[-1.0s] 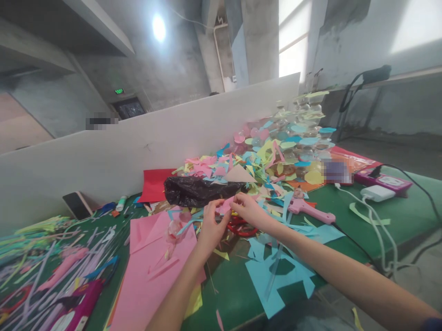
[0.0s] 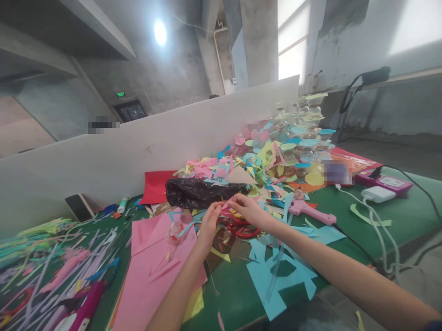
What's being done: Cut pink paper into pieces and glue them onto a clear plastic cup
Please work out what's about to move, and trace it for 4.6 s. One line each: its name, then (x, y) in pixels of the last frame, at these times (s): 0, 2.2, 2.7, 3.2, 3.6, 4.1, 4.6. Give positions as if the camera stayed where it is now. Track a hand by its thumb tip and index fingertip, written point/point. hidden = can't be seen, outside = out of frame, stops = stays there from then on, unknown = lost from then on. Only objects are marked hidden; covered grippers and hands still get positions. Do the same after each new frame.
small pink paper square: (226, 208) (224, 212) (224, 213) (228, 218) (229, 218) (230, 225) (228, 222)
right hand: (227, 201)/(235, 208) (233, 207)/(234, 209) (231, 204)/(230, 206) (225, 204)/(227, 213) (227, 203)/(229, 210) (230, 212)/(231, 210) (232, 208)/(233, 208)

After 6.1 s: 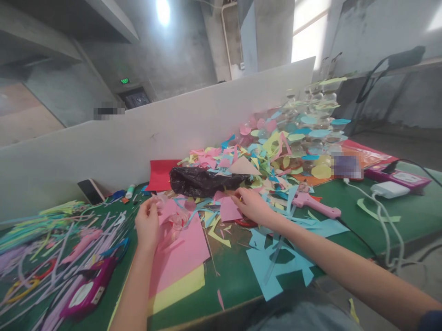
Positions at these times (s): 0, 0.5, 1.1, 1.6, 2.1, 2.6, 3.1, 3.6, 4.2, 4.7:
small clear plastic cup: (170, 222) (174, 213) (174, 213) (171, 214) (174, 213) (174, 212) (176, 213) (207, 206) (226, 205) (218, 202)
left hand: (156, 203)/(156, 198) (180, 206)/(174, 202) (180, 211)/(174, 205) (178, 212)/(172, 208) (182, 211)/(176, 206) (181, 209)/(176, 205) (177, 208)/(178, 207) (206, 202)/(207, 199) (231, 214)/(229, 203) (222, 208)/(219, 194)
right hand: (233, 197)/(236, 201) (233, 197)/(237, 201) (233, 197)/(237, 201) (233, 198)/(236, 202) (233, 198)/(236, 202) (234, 196)/(237, 200) (260, 189)/(259, 194) (315, 201)/(311, 201) (274, 215)/(273, 210) (243, 210)/(240, 202)

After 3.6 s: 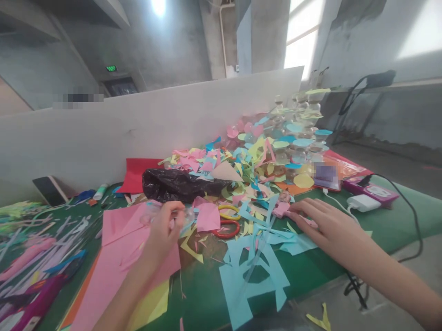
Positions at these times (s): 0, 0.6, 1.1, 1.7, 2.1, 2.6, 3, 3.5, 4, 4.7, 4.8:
small clear plastic cup: (178, 220) (203, 219) (196, 214) (196, 213) (198, 214) (199, 216) (203, 214) (209, 216) (211, 216) (209, 221) (209, 220)
pink hot glue gun: (286, 211) (286, 211) (286, 211) (285, 211) (289, 211) (300, 196) (284, 203) (257, 215) (253, 215) stops
left hand: (179, 213)/(182, 209) (207, 226)/(207, 213) (198, 219)/(196, 203) (196, 218)/(198, 203) (198, 221)/(200, 204) (198, 222)/(202, 206) (204, 222)/(198, 202) (210, 223)/(205, 211) (213, 226)/(208, 212) stops
right hand: (293, 217)/(290, 216) (252, 230)/(252, 223) (221, 221)/(219, 212) (277, 215)/(278, 205) (291, 215)/(295, 213) (302, 202)/(305, 194) unknown

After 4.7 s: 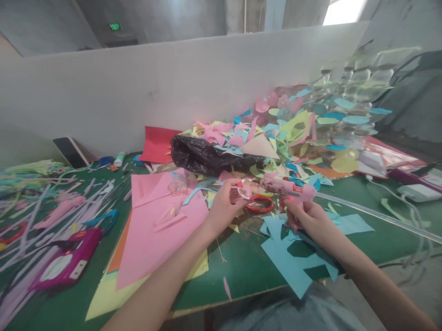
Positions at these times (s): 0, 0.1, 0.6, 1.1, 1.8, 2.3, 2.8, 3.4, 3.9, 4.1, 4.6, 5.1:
small clear plastic cup: (244, 191) (244, 191) (244, 191) (245, 190) (240, 184) stops
left hand: (252, 200)/(244, 186) (251, 199)/(244, 186) (252, 199)/(245, 186) (251, 199)/(245, 187) (245, 191)/(235, 181) (245, 192)/(235, 181) (246, 192)/(236, 182) (245, 190)/(235, 179) stops
right hand: (282, 200)/(297, 228) (282, 200)/(297, 228) (281, 201)/(297, 227) (281, 200)/(297, 226) (282, 201)/(297, 228) (280, 201)/(297, 227) (279, 201)/(295, 228) (281, 200)/(296, 227) (281, 203)/(298, 231) (280, 204)/(298, 232) (279, 204)/(293, 230) (280, 203)/(282, 221)

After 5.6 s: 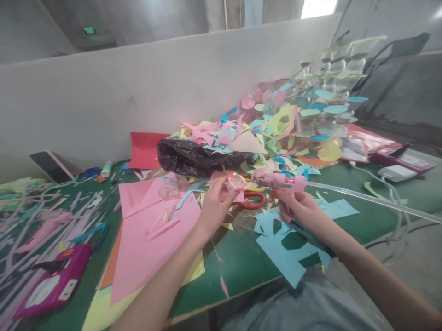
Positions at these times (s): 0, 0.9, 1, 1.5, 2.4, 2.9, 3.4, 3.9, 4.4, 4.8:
small pink paper square: (238, 196) (238, 196) (238, 196) (238, 196) (238, 196) (238, 196) (238, 196) (238, 196) (238, 196) (227, 183)
small clear plastic cup: (236, 182) (245, 188) (245, 188) (245, 190) (245, 187) (241, 185) (229, 177) (217, 174) (213, 171) (214, 172)
pink hot glue gun: (285, 182) (283, 183) (283, 183) (284, 182) (284, 180) (289, 179) (301, 168) (297, 184) (305, 184) (305, 184)
left hand: (237, 191)/(232, 178) (243, 196)/(240, 183) (244, 196)/(240, 183) (243, 196)/(240, 184) (243, 195)/(239, 182) (240, 192)/(235, 181) (230, 185)/(222, 178) (220, 179)/(210, 176) (214, 177)/(205, 174) (215, 179)/(206, 174)
right hand: (276, 190)/(290, 219) (274, 192)/(291, 220) (274, 192)/(287, 218) (274, 190)/(280, 212) (274, 189)/(280, 211) (279, 186)/(292, 215) (301, 181)/(302, 176) (310, 186)/(309, 186) (235, 196)/(242, 186) (230, 192)/(236, 183)

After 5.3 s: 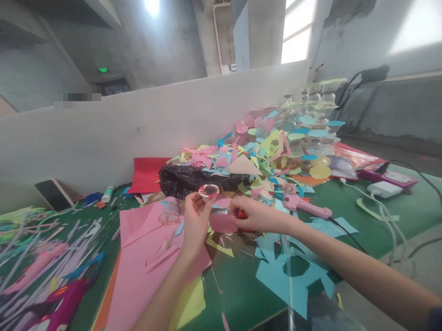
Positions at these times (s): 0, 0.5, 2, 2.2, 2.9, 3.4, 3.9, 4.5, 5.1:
small pink paper square: (224, 217) (238, 203) (239, 203) (238, 205) (233, 208) (232, 210) (236, 207) (236, 213) (249, 258)
small clear plastic cup: (209, 192) (211, 194) (225, 205) (225, 206) (223, 207) (222, 209) (223, 206) (225, 207) (230, 240)
left hand: (212, 198)/(202, 195) (213, 198)/(204, 196) (230, 210)/(224, 201) (231, 211)/(224, 202) (230, 212)/(225, 202) (229, 211)/(224, 200) (230, 212)/(224, 202) (229, 209)/(225, 198) (238, 241)/(234, 236)
right hand: (235, 220)/(237, 220) (249, 195)/(251, 194) (237, 198)/(238, 201) (236, 199)/(238, 203) (235, 202)/(232, 206) (229, 218)/(220, 192) (230, 213)/(223, 189) (251, 184)/(239, 173) (251, 183)/(240, 183)

